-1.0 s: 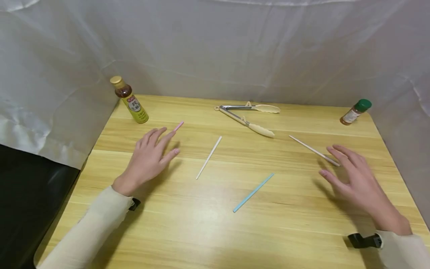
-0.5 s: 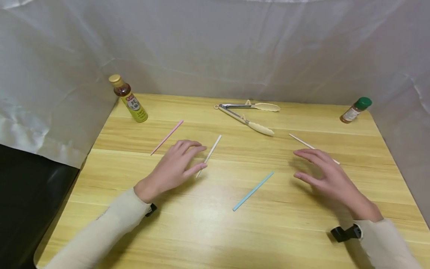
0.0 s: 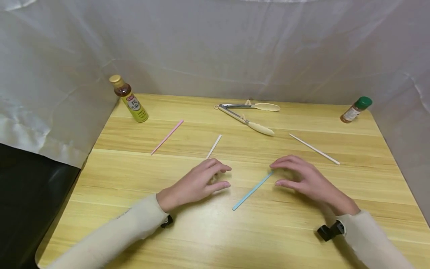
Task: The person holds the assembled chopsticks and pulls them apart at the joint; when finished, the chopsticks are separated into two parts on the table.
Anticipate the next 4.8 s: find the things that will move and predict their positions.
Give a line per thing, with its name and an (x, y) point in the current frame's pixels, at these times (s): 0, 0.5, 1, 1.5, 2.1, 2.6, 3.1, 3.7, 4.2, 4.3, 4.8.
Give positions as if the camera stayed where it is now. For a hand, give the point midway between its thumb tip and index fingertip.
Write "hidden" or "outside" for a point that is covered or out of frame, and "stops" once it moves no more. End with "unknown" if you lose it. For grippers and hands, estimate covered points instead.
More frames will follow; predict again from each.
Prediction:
blue chopstick handle half: (244, 200) (244, 199) (240, 194) (241, 181) (242, 176) (242, 175) (242, 174) (242, 173) (242, 170) stops
blue chopstick tip half: (264, 181) (262, 183) (262, 185) (264, 181) (266, 178) (265, 177) (265, 177) (264, 175) (265, 172) stops
left hand: (231, 178) (246, 199) (245, 195) (242, 183) (246, 178) (246, 176) (245, 176) (244, 175) stops
right hand: (275, 175) (261, 185) (262, 185) (262, 182) (258, 180) (256, 179) (257, 179) (258, 178) (259, 175) stops

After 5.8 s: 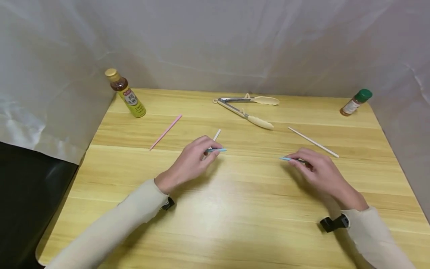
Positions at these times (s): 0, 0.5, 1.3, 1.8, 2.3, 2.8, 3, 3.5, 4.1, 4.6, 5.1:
blue chopstick handle half: (214, 150) (231, 148) (235, 153) (235, 153) (235, 154) (235, 154) (235, 154) (235, 154) (235, 154) (235, 154) hidden
blue chopstick tip half: (291, 159) (301, 153) (286, 157) (287, 158) (285, 159) (285, 159) (286, 159) (294, 161) stops
white chopstick handle half: (216, 136) (216, 136) (216, 136) (216, 136) (216, 141) (219, 144) (219, 142) (229, 145) (258, 161) (260, 167) (255, 169)
white chopstick tip half: hidden hidden hidden hidden (201, 161) hidden hidden hidden (228, 161) (230, 159) (234, 158)
left hand: (222, 152) (234, 150) (237, 154) (236, 152) (213, 150) (208, 150) (207, 149) (214, 149) (235, 160) (238, 162) (243, 162)
right hand: (289, 162) (296, 155) (285, 159) (284, 158) (284, 158) (284, 158) (285, 158) (283, 156) (269, 157) (265, 165) (259, 167)

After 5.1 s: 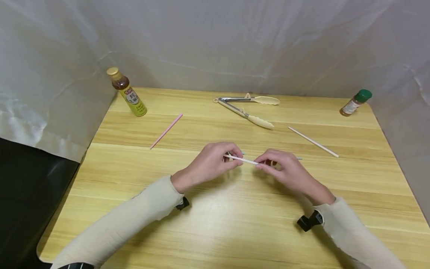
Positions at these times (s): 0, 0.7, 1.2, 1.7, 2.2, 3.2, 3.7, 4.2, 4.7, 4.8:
white chopstick handle half: (254, 163) (254, 162) (259, 162) (256, 160) (242, 158) (242, 162) (241, 163) (226, 154) (208, 149) (209, 148)
white chopstick tip half: (234, 157) (240, 149) (279, 144) (289, 153) (276, 160) (265, 165) (264, 166) (273, 158) (304, 164) (304, 163)
left hand: (243, 161) (247, 156) (250, 161) (248, 166) (243, 160) (248, 165) (246, 166) (228, 155) (216, 150) (216, 149)
right hand: (259, 166) (258, 167) (259, 163) (263, 160) (269, 159) (258, 167) (257, 169) (279, 162) (298, 165) (298, 165)

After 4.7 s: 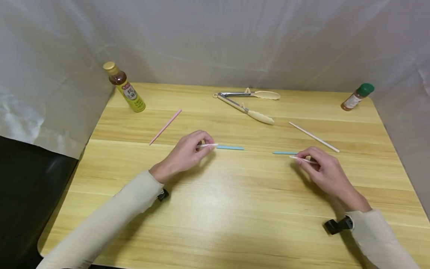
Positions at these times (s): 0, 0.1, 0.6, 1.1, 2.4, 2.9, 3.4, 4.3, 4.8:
white chopstick handle half: (207, 145) (208, 145) (223, 149) (231, 153) (235, 156) stops
white chopstick tip half: (304, 160) (305, 160) (298, 159) (289, 160) (285, 161) stops
white chopstick handle half: (327, 144) (327, 144) (327, 144) (327, 144) hidden (320, 140) (316, 137) (308, 135) (286, 138)
left hand: (215, 146) (216, 146) (226, 150) (233, 154) (237, 157) (237, 157) (237, 157) (237, 157) (235, 151)
right hand: (298, 161) (298, 161) (297, 161) (287, 161) (296, 151) (317, 136) (315, 138) (320, 138) (300, 141)

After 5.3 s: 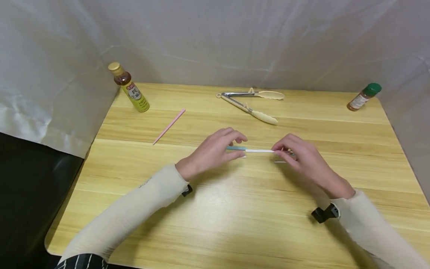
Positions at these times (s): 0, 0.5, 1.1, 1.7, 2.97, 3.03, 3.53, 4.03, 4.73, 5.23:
white chopstick handle half: (257, 151) (246, 153) (242, 152) (244, 152) (246, 154) (246, 154) (247, 153) (211, 134) (217, 146) (231, 157)
white chopstick tip half: (284, 152) (269, 154) (272, 154) (269, 153) (270, 155) (270, 156) (272, 156) (311, 147) (306, 160) (296, 167)
left hand: (246, 148) (250, 154) (245, 155) (252, 154) (251, 156) (251, 156) (254, 156) (222, 136) (221, 148) (233, 158)
right hand: (276, 153) (263, 155) (266, 156) (262, 155) (265, 158) (265, 158) (269, 158) (303, 150) (306, 162) (297, 169)

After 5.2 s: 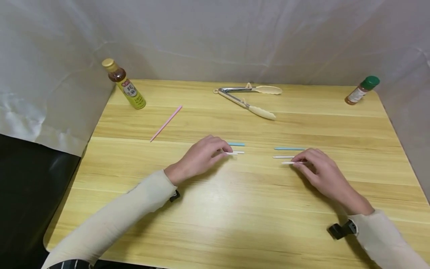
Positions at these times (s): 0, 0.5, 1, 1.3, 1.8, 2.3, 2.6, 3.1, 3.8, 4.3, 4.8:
white chopstick handle half: (228, 153) (235, 159) (236, 160) (237, 160) (230, 159) stops
pink chopstick: (166, 124) (166, 124) (166, 124) (166, 124) (166, 124) (170, 119) (168, 122) (171, 125) (173, 131) (168, 132) (178, 130)
left hand: (231, 155) (236, 159) (237, 161) (236, 160) (208, 135) (171, 123) (167, 126) (171, 129) (175, 132) (169, 133) (178, 131)

